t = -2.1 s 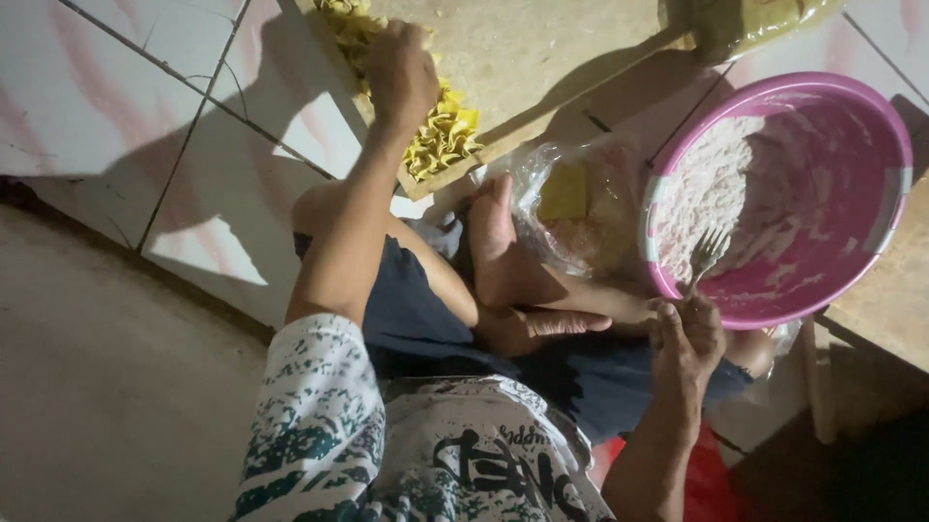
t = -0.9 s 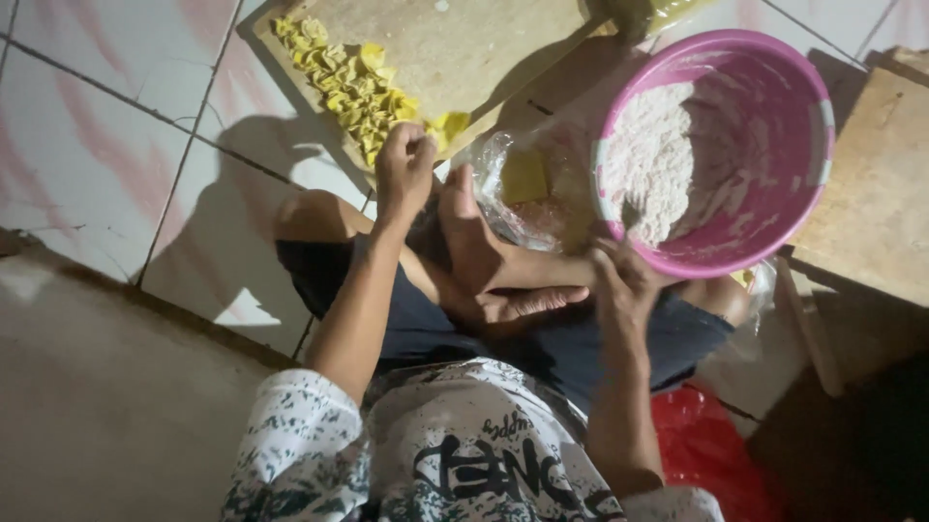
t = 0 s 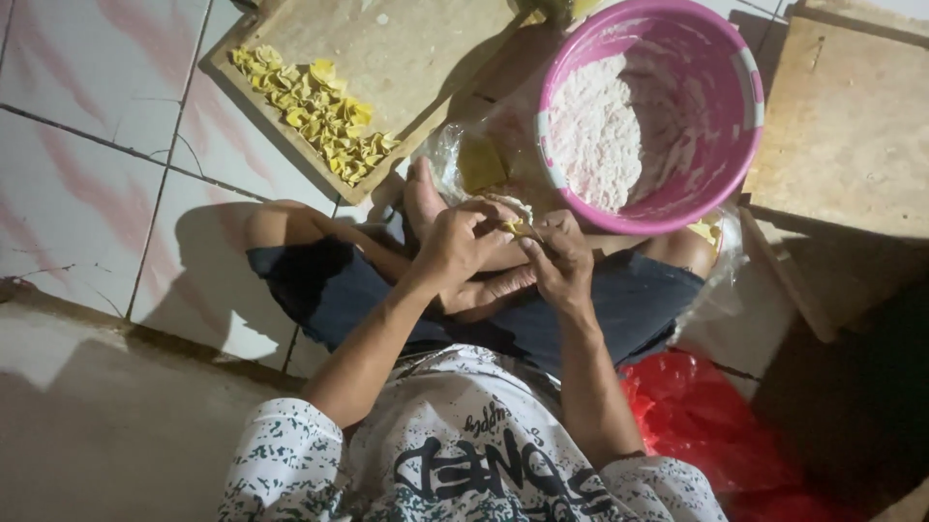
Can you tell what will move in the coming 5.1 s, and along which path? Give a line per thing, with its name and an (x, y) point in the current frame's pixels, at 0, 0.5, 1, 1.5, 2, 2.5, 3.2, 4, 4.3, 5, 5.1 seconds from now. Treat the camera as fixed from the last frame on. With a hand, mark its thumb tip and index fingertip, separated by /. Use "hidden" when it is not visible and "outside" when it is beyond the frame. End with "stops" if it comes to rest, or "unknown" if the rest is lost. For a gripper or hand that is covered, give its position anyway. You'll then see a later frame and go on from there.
metal fork: hidden hidden hidden (563, 194) (602, 198) (632, 190) (616, 207) (593, 194) (596, 194) (598, 209) (597, 210)
yellow folded dumpling: (518, 229) (515, 241) (502, 236) (358, 129) hidden hidden hidden hidden hidden hidden hidden
yellow dumpling wrapper: (482, 162) (482, 162) (482, 162) (482, 162) (482, 162) (484, 167) (503, 185) (557, 183) (557, 167) (581, 188) (575, 187)
left hand: (518, 226)/(518, 211) (514, 246)/(509, 226) (498, 243)/(501, 231) (367, 130)/(373, 132) (435, 146)/(425, 147) (485, 177)/(484, 176) (500, 168)/(496, 174) (540, 157)/(545, 162) (529, 143)/(535, 142) (586, 157)/(581, 176) (572, 155)/(570, 176)
right hand: (519, 239)/(520, 231) (515, 251)/(523, 244) (501, 241)/(504, 238) (564, 234)/(562, 228) (594, 234)/(594, 232) (641, 233)/(640, 212) (647, 229)/(640, 229) (614, 234)/(609, 212) (618, 239)/(606, 223) (624, 242)/(611, 225) (622, 242)/(612, 229)

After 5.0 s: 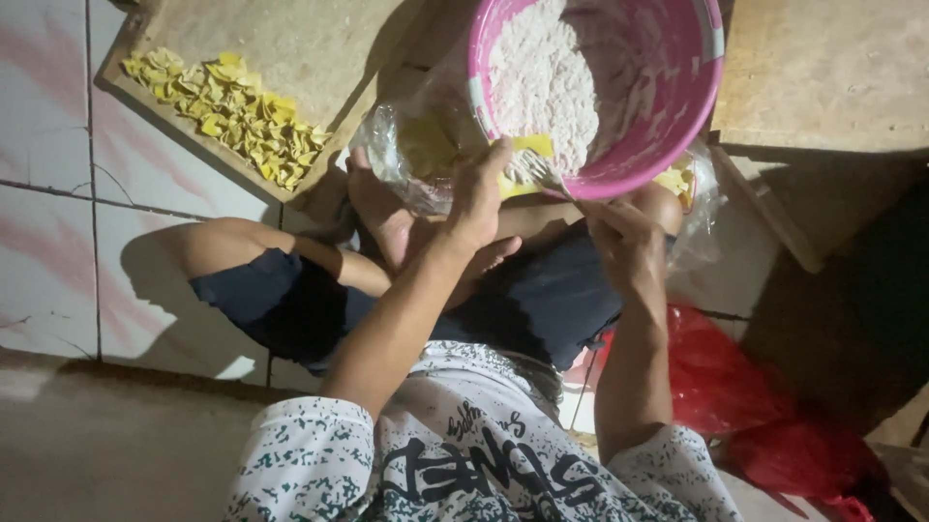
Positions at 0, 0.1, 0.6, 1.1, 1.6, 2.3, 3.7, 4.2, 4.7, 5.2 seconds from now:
metal fork: (552, 180) (552, 179) (585, 164) (582, 172) (517, 170) (520, 141) (524, 149) (546, 148) (590, 158) (579, 173)
wooden tray with dumplings: (276, 70) (276, 70) (276, 70) (276, 70) (276, 70) (276, 70) (278, 31) (294, 58) (298, 73) (298, 73)
yellow dumpling wrapper: (524, 164) (518, 163) (529, 197) (542, 211) (492, 201) (208, 49) hidden hidden hidden hidden
left hand: (523, 129)/(524, 149) (507, 128)/(513, 150) (521, 175)/(521, 187) (536, 212)/(537, 205) (487, 205)/(493, 201) (204, 65)/(213, 46) (374, 107)/(374, 142) (371, 132)/(361, 126) (444, 147)/(441, 151) (404, 143)/(414, 162)
right hand: (584, 212)/(568, 196) (583, 212)/(571, 199) (553, 199)/(560, 187) (548, 217)/(554, 199) (499, 200)/(505, 198) (521, 175)/(516, 183) (533, 188)/(524, 195) (553, 189)/(544, 197) (593, 205)/(592, 199) (599, 176)/(584, 167)

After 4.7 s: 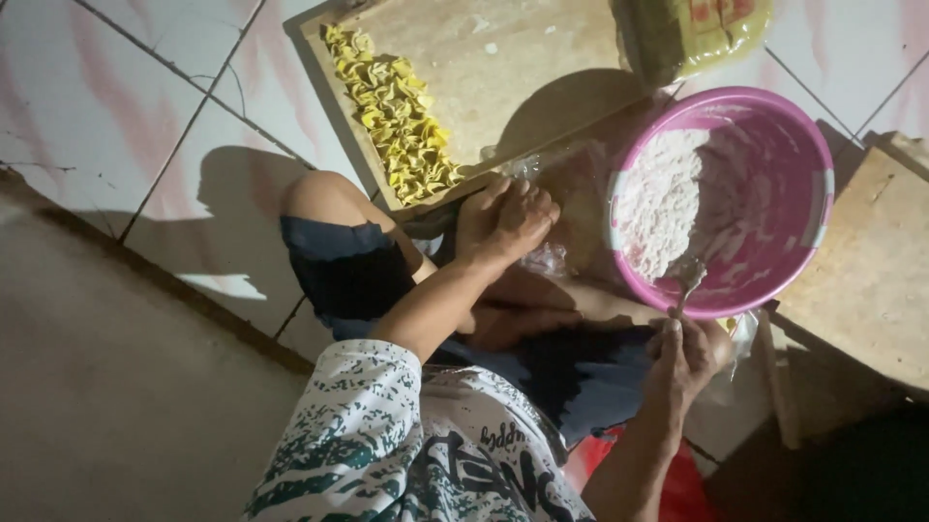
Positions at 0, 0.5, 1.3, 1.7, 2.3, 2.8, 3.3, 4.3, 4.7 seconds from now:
metal fork: (690, 283) (668, 287) (644, 267) (642, 256) (612, 275) (663, 249) (643, 220) (539, 164) (564, 178)
yellow dumpling wrapper: (549, 202) (554, 206) (598, 224) (616, 233) (597, 238) (578, 238) (567, 249) (371, 9) (376, 9)
left hand: (553, 206)/(548, 208) (547, 198)/(537, 213) (600, 193)/(594, 206) (601, 202)/(606, 207) (591, 203)/(596, 210) (572, 208)/(571, 210) (571, 240)/(575, 238) (393, 37)/(399, 26) (377, 20)/(387, 21)
right hand: (676, 322)/(674, 316) (685, 298)/(674, 284) (659, 289)/(649, 271) (649, 295)/(649, 282) (636, 308)/(634, 291) (648, 284)/(644, 262) (587, 257)/(608, 239) (531, 204)/(535, 219) (562, 217)/(560, 229)

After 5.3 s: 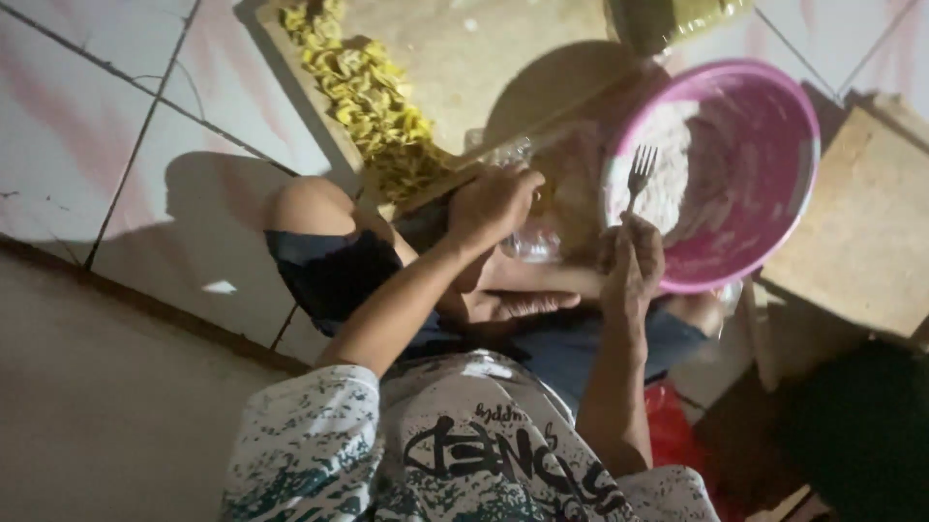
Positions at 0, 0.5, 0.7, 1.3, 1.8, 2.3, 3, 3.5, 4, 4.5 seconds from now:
metal fork: (637, 178) (685, 245) (669, 257) (647, 235) (665, 239) (654, 255) (641, 271) (623, 282) (667, 285) (626, 281)
yellow dumpling wrapper: (552, 192) (561, 198) (554, 203) (582, 216) (602, 212) (605, 201) (616, 245) (598, 250) (603, 289) (587, 302)
left hand: (530, 193)/(539, 184) (566, 201)/(558, 203) (563, 206)/(555, 202) (593, 198)/(577, 207) (615, 183)/(601, 185) (604, 182)/(591, 172) (640, 223)/(620, 217) (613, 229)/(594, 225) (612, 293)/(606, 292) (590, 318)/(592, 294)
right hand: (626, 229)/(627, 219) (670, 286)/(681, 268) (673, 269)/(663, 258) (664, 261)/(660, 263) (682, 280)/(679, 267) (661, 302)/(663, 283) (655, 306)/(651, 293) (643, 327)/(641, 316) (616, 305)/(628, 302) (596, 310)/(610, 301)

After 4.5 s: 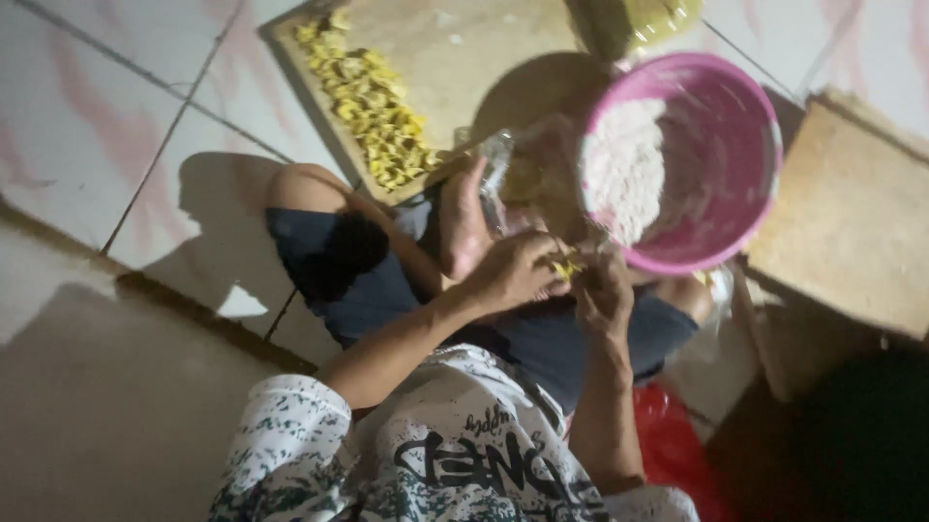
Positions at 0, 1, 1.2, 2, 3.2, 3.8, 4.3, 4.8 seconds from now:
metal fork: (595, 236) (564, 176) (579, 173) (654, 231) (619, 207) (611, 211) (618, 219) (618, 242)
yellow dumpling wrapper: (563, 267) (335, 21) hidden hidden hidden hidden hidden hidden
yellow dumpling wrapper: (521, 180) (521, 180) (521, 180) (533, 183) (572, 183) (584, 179) (587, 194) (579, 200)
left hand: (565, 277)/(566, 254) (342, 43)/(326, 29) (364, 41)/(359, 27) (523, 177)/(521, 180) (572, 158)/(563, 170) (581, 162)/(570, 166) (598, 168)/(585, 177) (588, 175)/(574, 189)
right hand: (570, 269)/(581, 256) (547, 215)/(553, 241) (560, 209)/(569, 237) (652, 251)/(650, 232) (642, 238)/(633, 221) (630, 260)/(624, 236) (644, 253)/(632, 240) (639, 278)/(630, 260)

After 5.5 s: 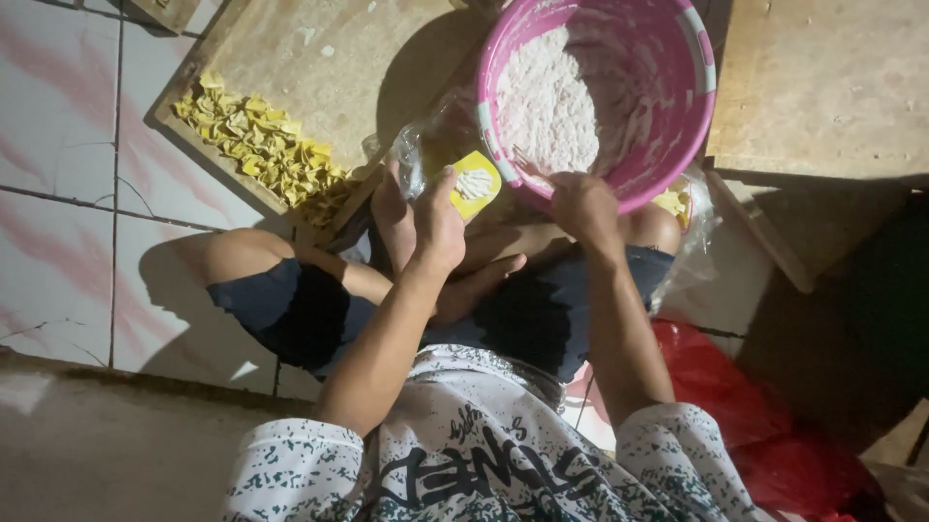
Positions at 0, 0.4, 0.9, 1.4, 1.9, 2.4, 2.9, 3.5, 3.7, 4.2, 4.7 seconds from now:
metal fork: (537, 174) (520, 205) (566, 184) (575, 190) (559, 194) (487, 196) (494, 157) (538, 157) (555, 166) (584, 184) (580, 178)
yellow dumpling wrapper: (473, 184) (483, 181) (485, 204) (506, 227) (505, 240) (451, 230) (207, 64) hidden hidden hidden hidden
yellow dumpling wrapper: (440, 154) (440, 154) (440, 154) (440, 154) (440, 154) (440, 154) (440, 154) (440, 154) (440, 157) (440, 167) (474, 184)
left hand: (449, 160)/(457, 166) (465, 157)/(474, 161) (465, 183)/(471, 185) (508, 263)/(502, 220) (492, 248)/(499, 236) (455, 246)/(455, 222) (229, 75)/(238, 66) (359, 142)/(369, 134) (447, 177)/(445, 171) (435, 165)/(430, 170) (473, 171)/(474, 185)
right hand: (559, 191)/(546, 182) (556, 232)/(536, 213) (538, 226)/(546, 214) (536, 231)/(546, 221) (511, 236)/(524, 221) (466, 221)/(475, 220) (490, 203)/(484, 205) (526, 202)/(525, 194) (544, 212)/(544, 202) (609, 202)/(596, 189) (625, 215)/(621, 215)

